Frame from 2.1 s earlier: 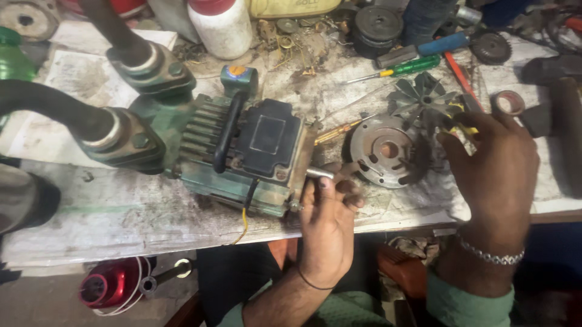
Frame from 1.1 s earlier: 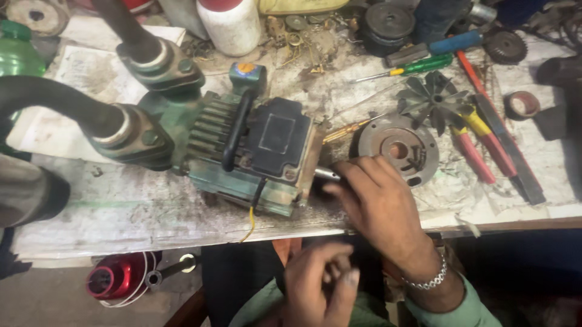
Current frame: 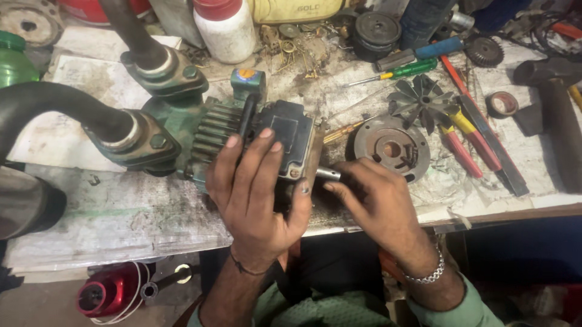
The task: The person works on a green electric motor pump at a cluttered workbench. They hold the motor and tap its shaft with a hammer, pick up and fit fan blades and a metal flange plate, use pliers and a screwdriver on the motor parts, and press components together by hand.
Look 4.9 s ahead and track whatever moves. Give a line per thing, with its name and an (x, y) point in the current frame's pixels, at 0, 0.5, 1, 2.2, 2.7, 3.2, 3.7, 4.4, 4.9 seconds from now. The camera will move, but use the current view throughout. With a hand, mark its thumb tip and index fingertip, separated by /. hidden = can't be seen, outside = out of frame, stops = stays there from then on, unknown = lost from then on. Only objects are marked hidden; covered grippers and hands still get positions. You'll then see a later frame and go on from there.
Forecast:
grey-green fan blade wheel: (423, 102) (423, 102) (423, 102) (391, 155) (367, 205) (351, 171) (350, 170) (350, 169) (357, 168)
left hand: (302, 180)/(278, 149) (300, 179)/(276, 146) (298, 182)/(271, 148) (329, 198)/(272, 140) (376, 190)/(373, 114) (369, 228)/(382, 127) (361, 193)/(390, 136) (356, 190)/(385, 145) (345, 196)/(359, 152)
right hand: (331, 189)/(337, 169) (330, 184)/(336, 168) (326, 183)/(333, 171) (419, 184)/(418, 143) (375, 228)/(368, 170) (349, 223)/(360, 166) (333, 220)/(358, 157) (339, 226)/(350, 175) (337, 234)/(357, 165)

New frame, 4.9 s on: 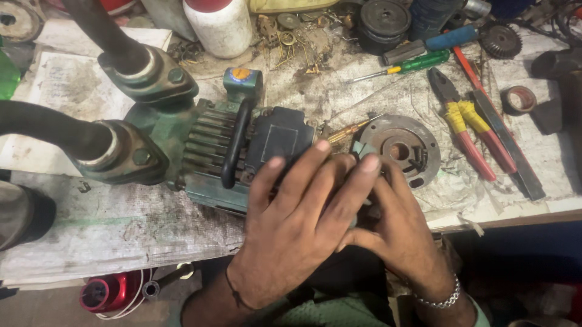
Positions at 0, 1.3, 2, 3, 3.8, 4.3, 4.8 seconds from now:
left hand: (350, 206)/(366, 161) (328, 191)/(347, 167) (367, 201)/(351, 165) (348, 200)/(342, 162) (343, 207)/(349, 183) (340, 213)/(341, 179) (342, 204)/(343, 176)
right hand: (341, 241)/(362, 167) (347, 211)/(364, 162) (360, 214)/(368, 162) (346, 208)/(356, 170) (344, 208)/(357, 157) (452, 148)/(472, 134) (461, 138)/(474, 136)

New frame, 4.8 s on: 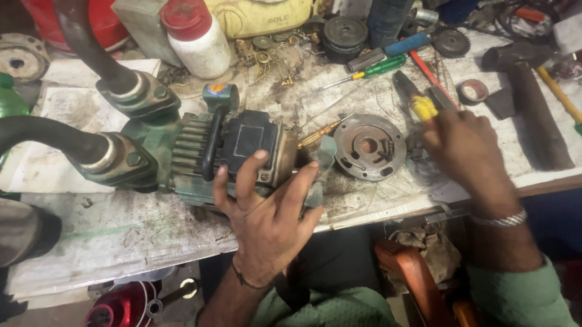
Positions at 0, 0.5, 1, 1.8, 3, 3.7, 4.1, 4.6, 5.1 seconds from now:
green electric motor pump: (191, 147) (190, 147) (190, 146) (190, 147) (189, 147) (200, 161) (201, 153) (207, 147) (216, 148)
grey-green fan blade wheel: (320, 168) (320, 170) (320, 169) (321, 170) (325, 170) (337, 145) (333, 160) (341, 163) (344, 161)
red and yellow handled pliers: (425, 109) (370, 227) (330, 227) (346, 227) (489, 129) stops
left hand: (322, 197)/(315, 168) (322, 204)/(316, 168) (323, 193)/(317, 162) (324, 197)/(317, 165) (282, 195)/(258, 112) (335, 151)/(291, 70) (336, 113)/(327, 109) (333, 121)/(331, 122) (338, 119)/(337, 122)
right hand: (427, 130)/(439, 127) (346, 258)/(351, 237) (309, 258)/(318, 222) (324, 257)/(329, 235) (326, 197)/(331, 151) (355, 167)/(350, 125) (348, 160)/(344, 121) (344, 156)/(332, 134) (355, 180)/(348, 139)

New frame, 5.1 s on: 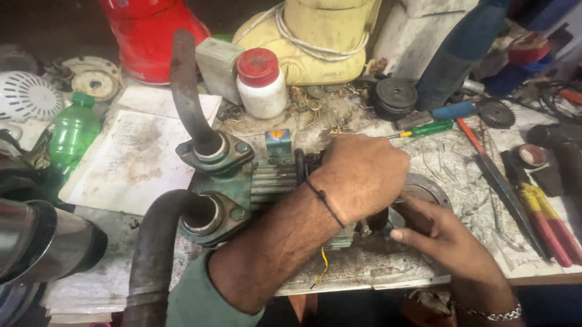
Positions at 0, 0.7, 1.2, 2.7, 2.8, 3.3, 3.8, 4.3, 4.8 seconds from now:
green electric motor pump: (264, 186) (262, 192) (260, 201) (260, 198) (260, 196) (260, 189) (259, 188) stops
grey-green fan blade wheel: (386, 216) (395, 237) (396, 214) hidden (397, 235) (388, 223) (383, 221) (384, 219) (380, 216)
left hand: (389, 177)/(385, 178) (388, 206)/(381, 203) (389, 220)/(384, 218) (386, 219)/(385, 207) (387, 219)/(383, 202) (388, 185)/(379, 183) (385, 178)/(376, 178) (390, 172)/(383, 178) (384, 173)/(379, 175)
right hand: (394, 236)/(388, 192) (385, 244)/(387, 200) (386, 261)/(386, 237) (387, 263)/(382, 241) (383, 258)/(379, 235) (374, 246)/(377, 199) (374, 241)/(379, 196) (383, 235)/(376, 203) (373, 235)/(378, 193)

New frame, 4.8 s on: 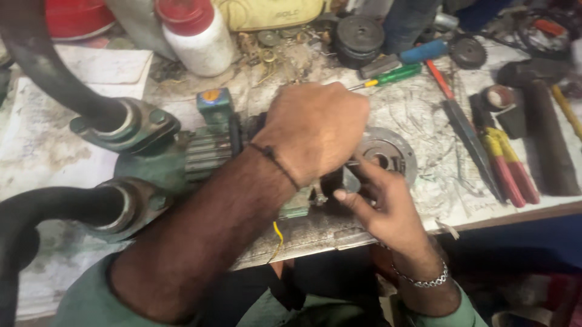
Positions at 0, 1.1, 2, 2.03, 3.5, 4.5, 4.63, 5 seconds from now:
flat metal file: (476, 152) (492, 153) (386, 195) (400, 188) (396, 179) (350, 198) (377, 190) (379, 186)
left hand: (345, 130)/(340, 133) (327, 132)/(323, 132) (335, 143)/(320, 135) (335, 144)/(320, 134) (333, 144)/(318, 137) (331, 147)/(318, 141) (330, 149)/(319, 144) (331, 149)/(321, 145)
right hand: (337, 196)/(343, 151) (505, 172)/(472, 180) (387, 209)/(390, 170) (383, 209)/(382, 174) (383, 194)/(388, 161) (355, 215)/(371, 165) (366, 213)/(381, 169) (358, 217)/(373, 167)

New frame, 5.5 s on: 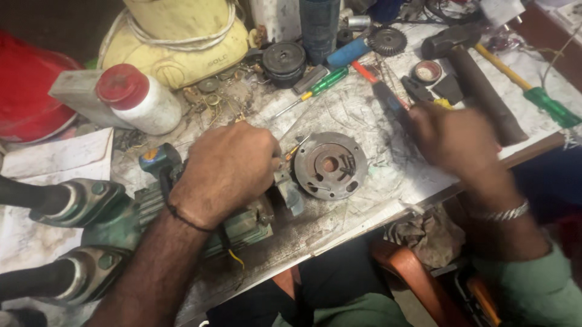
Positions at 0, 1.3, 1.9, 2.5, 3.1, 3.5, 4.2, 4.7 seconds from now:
flat metal file: (400, 114) (410, 122) stops
wooden-handled hammer: (473, 74) (346, 200) (366, 192) (382, 182) (370, 189) (382, 183) (338, 207) (337, 208)
left hand: (273, 165)/(265, 166) (271, 165)/(266, 163) (271, 167)/(267, 166) (270, 166)/(264, 165) (266, 164)/(257, 166) (267, 166)/(263, 168) (266, 166)/(261, 164) (269, 166)/(261, 143)
right hand: (417, 115)/(419, 98) (347, 195)/(333, 173) (365, 187)/(356, 159) (375, 179)/(363, 156) (360, 185)/(356, 161) (375, 184)/(364, 162) (334, 207)/(324, 181) (332, 210)/(326, 180)

